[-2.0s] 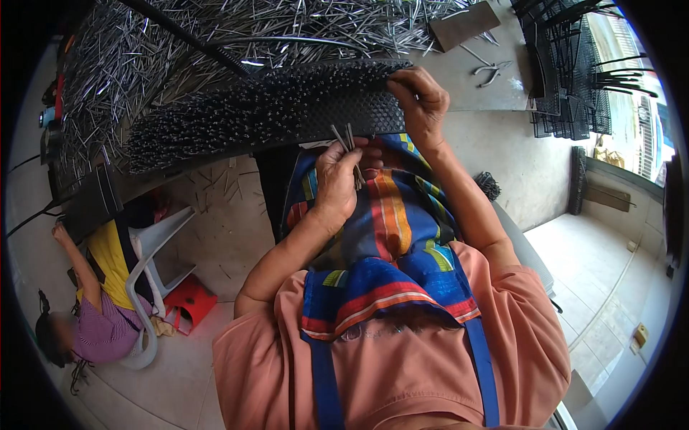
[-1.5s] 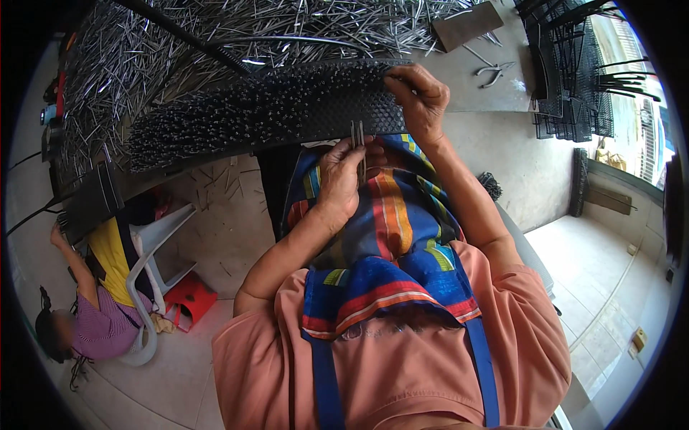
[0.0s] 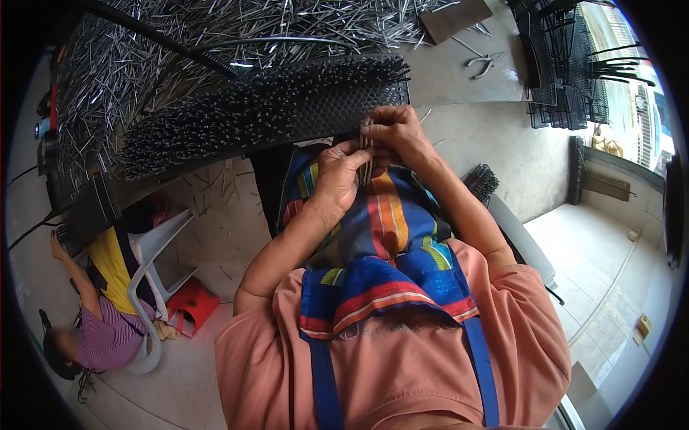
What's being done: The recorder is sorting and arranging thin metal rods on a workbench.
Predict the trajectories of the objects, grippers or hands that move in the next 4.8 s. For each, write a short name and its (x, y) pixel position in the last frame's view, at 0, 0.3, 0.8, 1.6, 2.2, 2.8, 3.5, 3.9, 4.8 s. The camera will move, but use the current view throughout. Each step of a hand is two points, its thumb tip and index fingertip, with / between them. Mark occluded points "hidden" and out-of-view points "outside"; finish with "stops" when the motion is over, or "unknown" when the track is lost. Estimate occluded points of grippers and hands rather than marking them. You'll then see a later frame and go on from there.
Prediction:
small bunch of thin metal rods: (366, 148) (352, 148) (347, 143) (366, 138) (368, 129) (371, 130) hidden hidden hidden
left hand: (368, 147)/(374, 140) (361, 145)/(366, 142) (358, 142)/(363, 137) (375, 136)/(383, 129) (378, 132)/(385, 125) (381, 134)/(387, 127) (382, 129)/(385, 121) (256, 118)/(261, 101) outside
right hand: (367, 128)/(367, 128) (399, 78)/(399, 76) (387, 77)/(388, 71) (377, 79)/(376, 71) (382, 106)/(379, 79) (384, 99)/(384, 79) (389, 89)/(390, 81) (383, 126)/(381, 113) (379, 141)/(378, 132)

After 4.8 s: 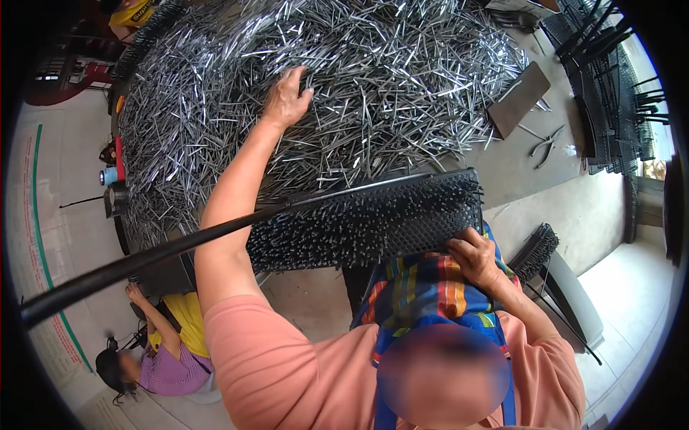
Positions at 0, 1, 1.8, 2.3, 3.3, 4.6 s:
large bundle of thin metal rods: hidden hidden hidden (315, 125) (314, 127) (249, 96)
left hand: (307, 93)/(303, 69) (305, 84)/(291, 64) (309, 154)/(306, 114) (314, 158)/(314, 120) (284, 143)/(290, 116) (264, 99)/(258, 98)
right hand: (453, 250)/(453, 244) (451, 251)/(452, 244) (453, 248)/(453, 242) (452, 249)/(454, 243) (450, 248)/(454, 242) (294, 98)/(299, 109)

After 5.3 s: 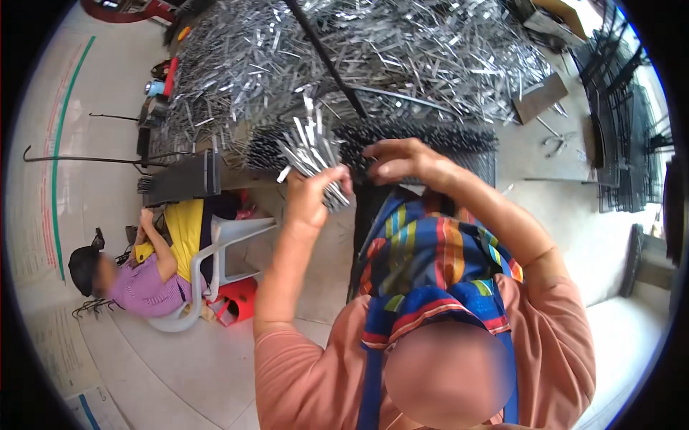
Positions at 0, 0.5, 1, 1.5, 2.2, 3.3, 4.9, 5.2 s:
large bundle of thin metal rods: (314, 159) (496, 172) (520, 138) (492, 101) (530, 133) (522, 151) (456, 198) (457, 197)
left hand: (343, 169)/(339, 161) (505, 198)/(504, 188) (531, 146)/(530, 149) (504, 107)/(502, 104) (531, 134)/(530, 128) (533, 160)/(533, 156) (469, 210)/(469, 197) (471, 207)/(470, 193)
right hand: (384, 160)/(371, 152) (512, 112)/(495, 114) (544, 76)/(530, 74) (506, 83)/(500, 87) (553, 118)/(532, 121) (540, 140)/(529, 138) (483, 146)/(484, 141) (481, 163)/(482, 159)

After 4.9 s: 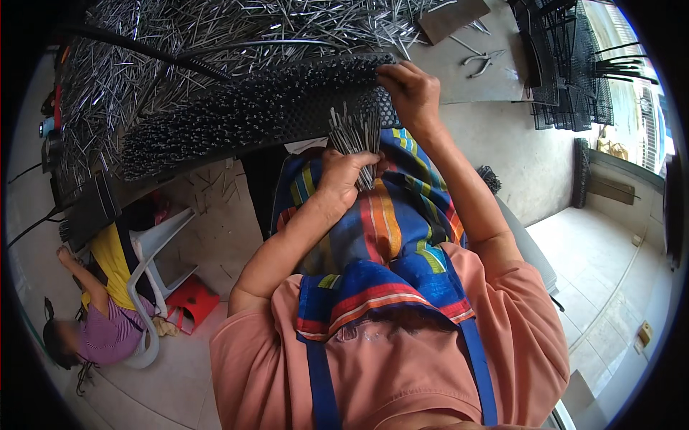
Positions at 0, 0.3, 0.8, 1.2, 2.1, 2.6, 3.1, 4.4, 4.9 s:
large bundle of thin metal rods: (358, 145) (359, 144) (355, 146) (349, 143) (354, 149) (323, 163) (324, 161) (319, 155) (326, 155)
left hand: (377, 156)/(374, 141) (378, 153)/(375, 136) (378, 150)/(375, 140) (371, 148)/(368, 141) (373, 154)/(373, 149) (342, 167)/(340, 158) (344, 166)/(342, 154) (341, 160)/(338, 152) (348, 157)/(347, 151)
right hand: (382, 78)/(383, 71) (384, 99)/(384, 93) (407, 89)/(405, 88) (408, 88)/(405, 88) (396, 86)/(397, 83) (358, 100)/(359, 99) (327, 90)/(327, 81) (362, 100)/(362, 98) (353, 88)/(355, 81)

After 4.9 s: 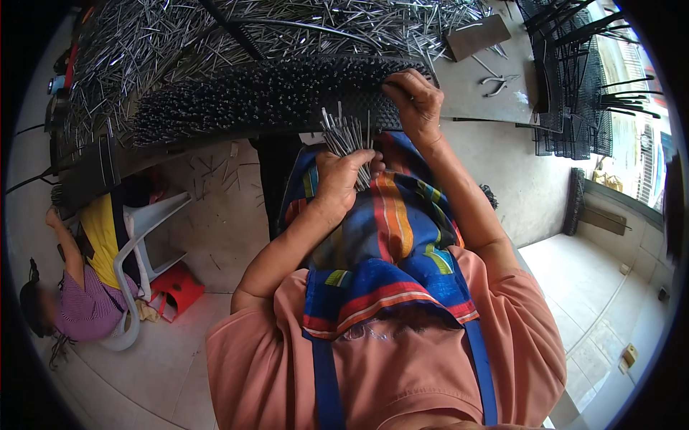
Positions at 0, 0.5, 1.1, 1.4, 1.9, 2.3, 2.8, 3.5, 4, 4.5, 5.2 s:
large bundle of thin metal rods: (350, 147) (352, 146) (345, 148) (342, 148) (345, 150) (343, 152) (334, 165) (325, 161) (323, 160) (320, 158) (327, 155)
left hand: (372, 152)/(371, 146) (372, 151)/(372, 141) (366, 156)/(367, 145) (364, 153)/(364, 143) (367, 153)/(366, 140) (365, 155)/(364, 141) (352, 175)/(355, 165) (345, 162)/(347, 157) (343, 161)/(345, 155) (342, 159)/(342, 150) (345, 157)/(345, 150)
right hand: (387, 87)/(390, 81) (379, 110)/(382, 104) (386, 84)/(387, 80) (383, 86)/(384, 81) (374, 89)/(374, 83) (361, 130)/(365, 132) (356, 84)/(358, 78) (341, 92)/(339, 83) (345, 99)/(344, 90) (341, 95)/(343, 89) (364, 84)/(367, 80)

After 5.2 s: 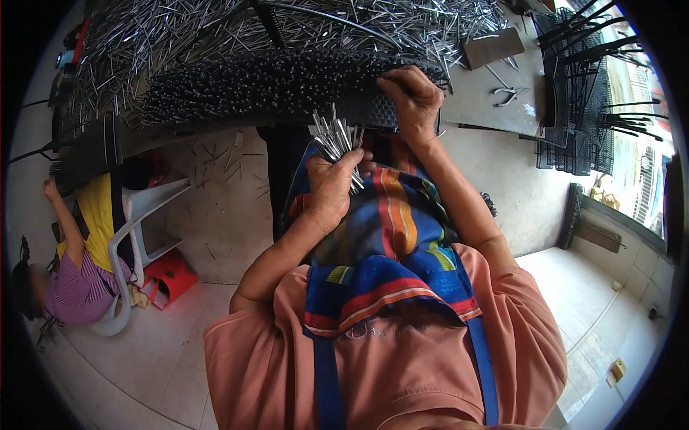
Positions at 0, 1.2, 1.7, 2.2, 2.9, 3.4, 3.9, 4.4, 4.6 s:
right hand: (384, 83)/(387, 79) (377, 90)/(375, 79) (379, 91)/(380, 82) (362, 134)/(364, 135) (364, 82)/(370, 78) (360, 80)/(364, 75) (349, 85)/(352, 79) (341, 85)/(342, 78) (349, 89)/(350, 81)

